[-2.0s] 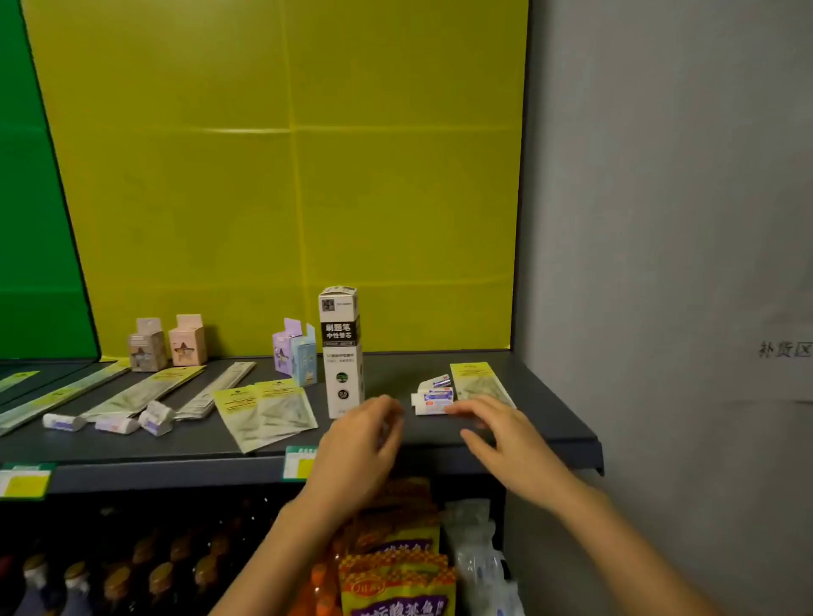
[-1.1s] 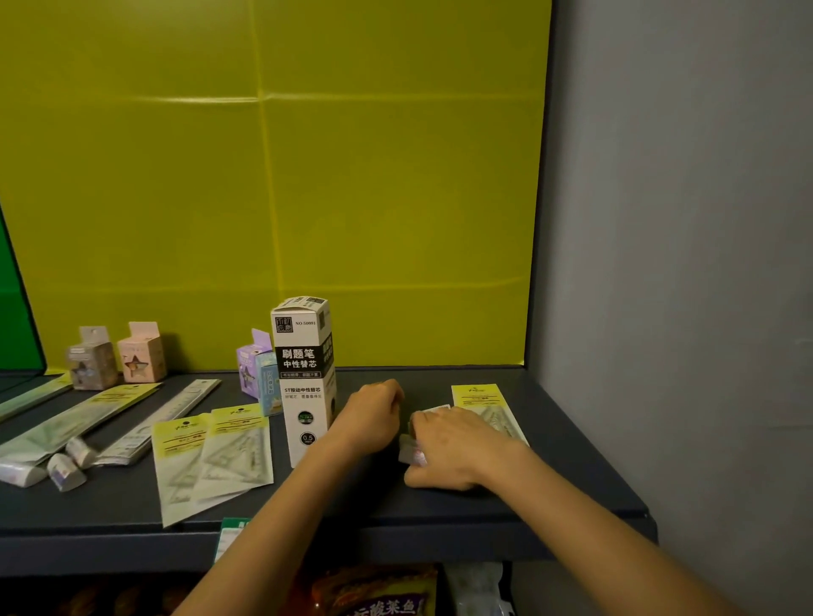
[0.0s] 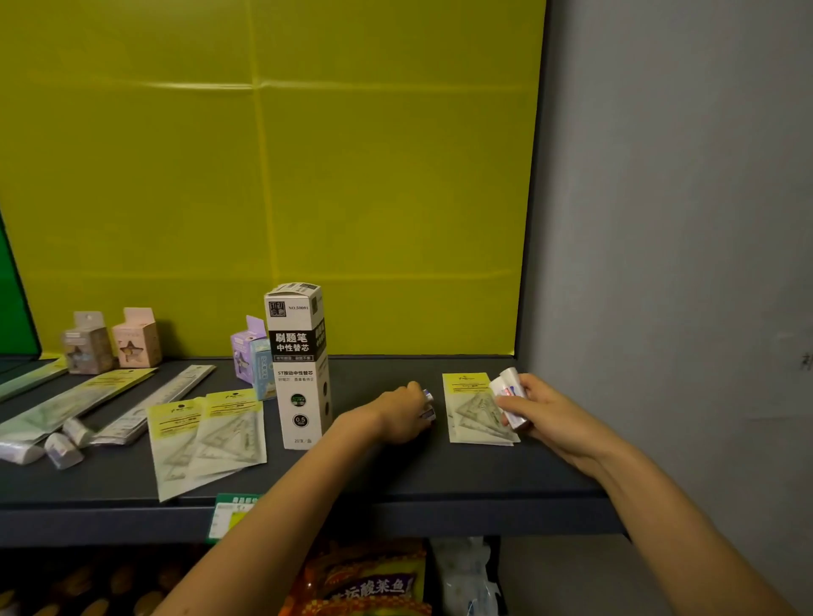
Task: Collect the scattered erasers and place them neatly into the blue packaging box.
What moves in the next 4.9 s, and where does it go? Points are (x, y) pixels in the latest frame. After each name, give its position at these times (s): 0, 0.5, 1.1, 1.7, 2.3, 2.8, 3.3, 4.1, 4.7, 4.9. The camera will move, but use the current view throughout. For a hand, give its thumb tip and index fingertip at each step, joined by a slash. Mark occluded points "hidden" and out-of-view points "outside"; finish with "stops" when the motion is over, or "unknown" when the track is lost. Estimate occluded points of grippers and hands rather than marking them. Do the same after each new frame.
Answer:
pair of white erasers in blue sleeves: (509, 395) (412, 397) outside outside outside outside outside outside outside outside
pair of white erasers in blue sleeves: (427, 404) (295, 390) outside hidden hidden outside outside outside outside outside
left hand: (431, 414)/(415, 400) (320, 400)/(302, 392) outside unknown
right hand: (490, 398)/(489, 383) (398, 388)/(388, 389) outside outside outside outside outside outside outside outside

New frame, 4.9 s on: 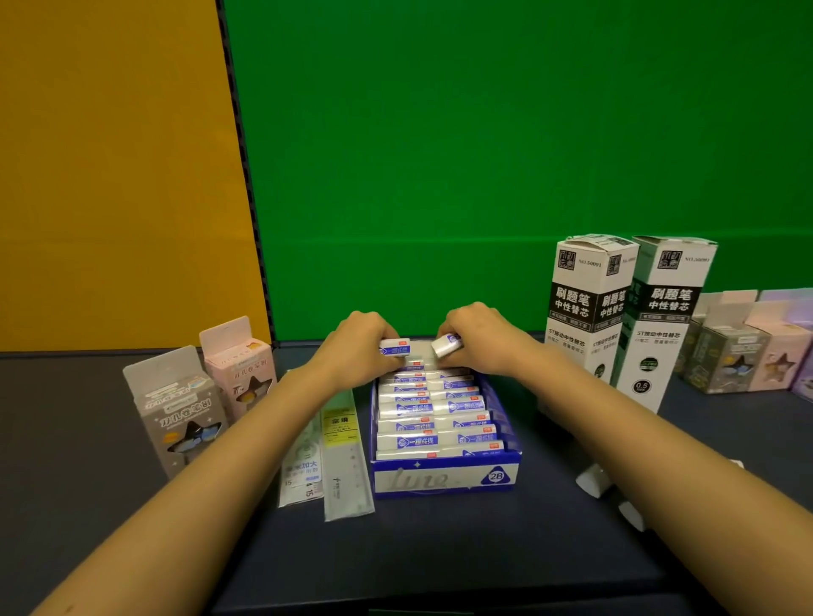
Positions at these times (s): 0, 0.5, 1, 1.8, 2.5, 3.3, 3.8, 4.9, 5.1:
pair of white erasers in blue sleeves: (446, 348) (441, 346) (443, 363) (442, 370) (452, 368) (452, 368) (452, 368) hidden hidden
pair of white erasers in blue sleeves: (398, 351) (392, 341) (398, 359) (410, 372) (413, 374) (413, 374) (413, 374) hidden hidden
pair of white erasers in blue sleeves: (593, 479) (593, 479) (593, 479) (593, 479) (593, 479) (635, 474) (591, 454) (379, 361) (385, 355)
pair of white erasers in blue sleeves: (633, 513) (633, 513) (633, 513) (633, 513) (633, 513) (701, 471) (665, 445) (465, 361) (451, 368)
left hand: (407, 358)/(391, 369) (410, 345)/(392, 355) (405, 369)/(406, 349) (413, 367)/(414, 350) (431, 352)/(427, 344) (678, 487)/(624, 438) (605, 464)/(583, 442) (394, 368)/(382, 363) (401, 364)/(392, 353)
right hand: (438, 356)/(443, 351) (431, 336)/(432, 342) (443, 371)/(431, 348) (450, 367)/(439, 359) (475, 361)/(456, 356) (725, 501)/(678, 453) (686, 463)/(687, 450) (450, 373)/(446, 360) (443, 375)/(440, 362)

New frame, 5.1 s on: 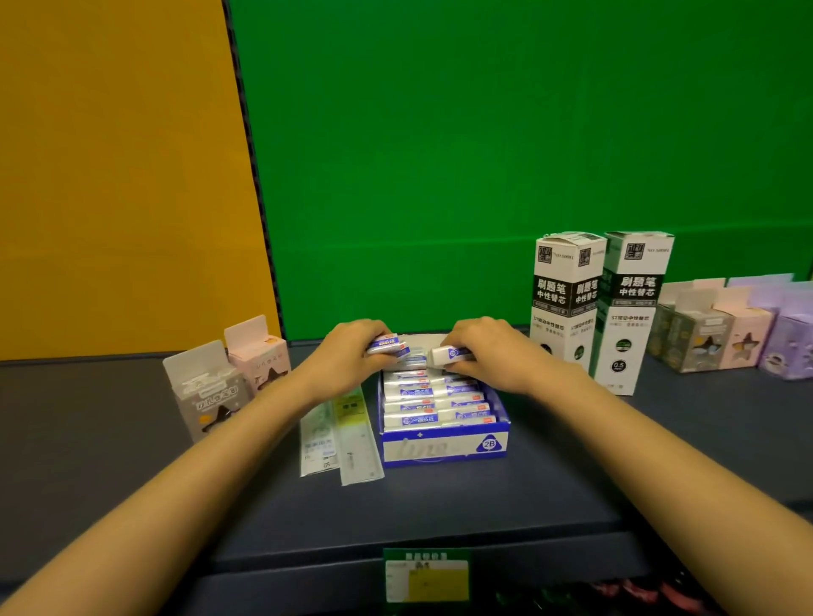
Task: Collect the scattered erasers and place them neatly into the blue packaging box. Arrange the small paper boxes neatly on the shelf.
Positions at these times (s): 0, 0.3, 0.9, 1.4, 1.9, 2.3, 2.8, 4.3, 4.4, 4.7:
pair of white erasers in blue sleeves: (389, 345) (391, 345) (404, 362) (404, 365) (400, 359) (403, 370) (413, 374) hidden hidden hidden
pair of white erasers in blue sleeves: (448, 356) (451, 363) (460, 344) (457, 347) (445, 368) (449, 370) (446, 372) hidden hidden hidden
left hand: (403, 352)/(395, 343) (407, 350)/(401, 342) (417, 361)/(413, 354) (412, 372)/(408, 371) (413, 358)/(402, 360) (421, 370)/(415, 360) (421, 373)/(422, 365) (333, 345)/(324, 330) (274, 342)/(241, 302) (244, 409)/(138, 318)
right hand: (441, 361)/(438, 351) (442, 364)/(438, 352) (447, 347)/(445, 344) (439, 351)/(442, 340) (446, 371)/(430, 352) (449, 374)/(439, 361) (452, 374)/(443, 362) (395, 358)/(381, 334) (352, 361)/(341, 320) (272, 380)/(270, 301)

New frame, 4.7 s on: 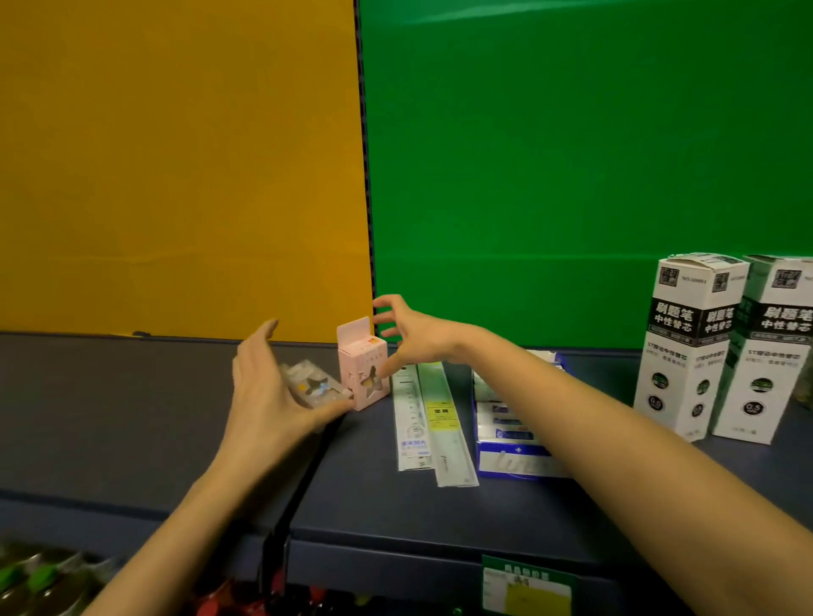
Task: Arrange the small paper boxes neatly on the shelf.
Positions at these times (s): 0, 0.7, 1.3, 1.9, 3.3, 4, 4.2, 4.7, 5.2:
gray paper box with star window: (315, 386) (305, 387) (540, 380) outside outside outside stops
pink paper box with star window: (363, 366) (364, 352) (630, 352) outside outside outside stops
left hand: (354, 401)/(276, 311) (336, 417)/(316, 351) (549, 387)/(524, 307) outside outside outside outside outside outside
right hand: (376, 378)/(376, 305) (359, 362)/(371, 314) (625, 374)/(639, 299) outside outside outside outside outside outside

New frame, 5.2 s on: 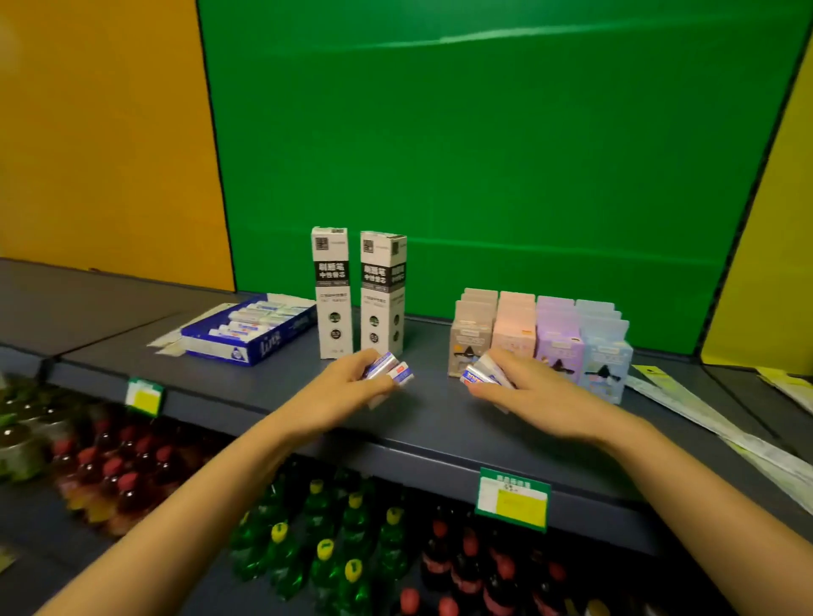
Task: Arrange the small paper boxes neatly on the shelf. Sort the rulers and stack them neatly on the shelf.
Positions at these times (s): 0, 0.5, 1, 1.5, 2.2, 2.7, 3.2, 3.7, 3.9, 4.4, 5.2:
pair of white erasers in blue sleeves: (387, 372) (136, 337) (180, 295) (224, 305) (222, 310) (210, 302) (214, 300) (218, 320) stops
pair of white erasers in blue sleeves: (484, 375) (294, 341) (292, 310) (299, 318) (304, 328) (288, 332) (285, 338) (280, 338) (278, 336) (268, 331) (267, 327)
ruler in white sleeve: (188, 326) (188, 326) (188, 326) (188, 326) (188, 326) (188, 326) (188, 326) (188, 326) (188, 326) (188, 326) (167, 311)
left hand: (406, 377)/(395, 386) (151, 343)/(159, 349) (193, 301)/(198, 300) (230, 311)/(238, 304) (231, 318)/(244, 312) (217, 312)/(231, 311) (216, 307)/(230, 308) (225, 324)/(243, 311) (226, 325)/(245, 313) (222, 314)/(238, 314) (163, 320)/(172, 312)
right hand: (463, 381)/(482, 385) (237, 344)/(248, 349) (240, 307)/(256, 298) (247, 311)/(257, 299) (246, 310)/(259, 304) (236, 313)/(251, 316) (239, 330)/(248, 318) (243, 327)/(250, 321) (245, 328)/(250, 321) (239, 318)/(248, 323) (187, 313)/(225, 305)

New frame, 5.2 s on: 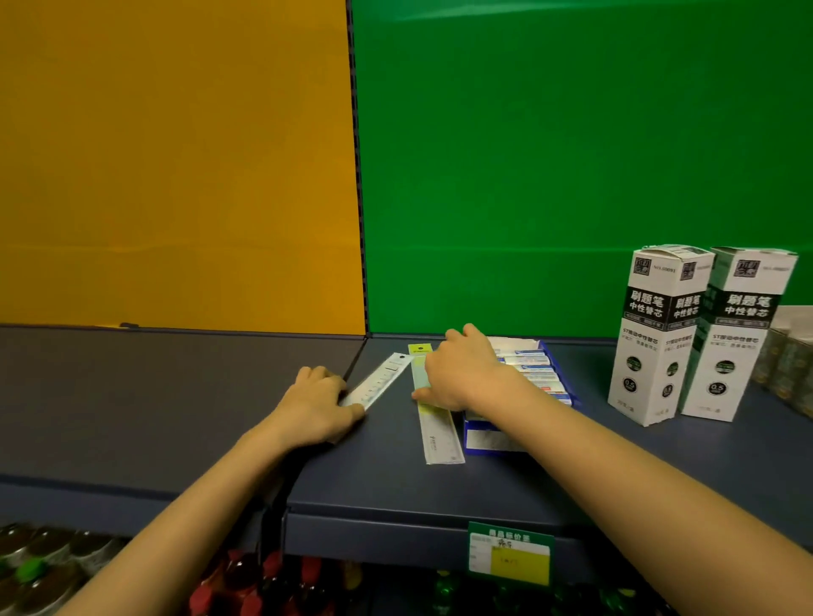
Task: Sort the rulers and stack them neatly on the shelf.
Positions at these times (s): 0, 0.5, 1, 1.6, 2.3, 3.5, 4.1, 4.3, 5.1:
ruler in white sleeve: (372, 386) (348, 374) (328, 352) (648, 362) outside outside outside outside outside
ruler in yellow-labeled sleeve: (433, 405) (414, 413) (392, 375) (805, 414) outside outside outside stops
left hand: (364, 400)/(349, 383) (347, 392)/(333, 387) (326, 356)/(332, 363) (630, 382)/(639, 375) outside outside outside outside outside
right hand: (410, 386)/(437, 364) (389, 405)/(410, 382) (372, 369)/(392, 376) (755, 390)/(791, 446) outside outside outside outside outside

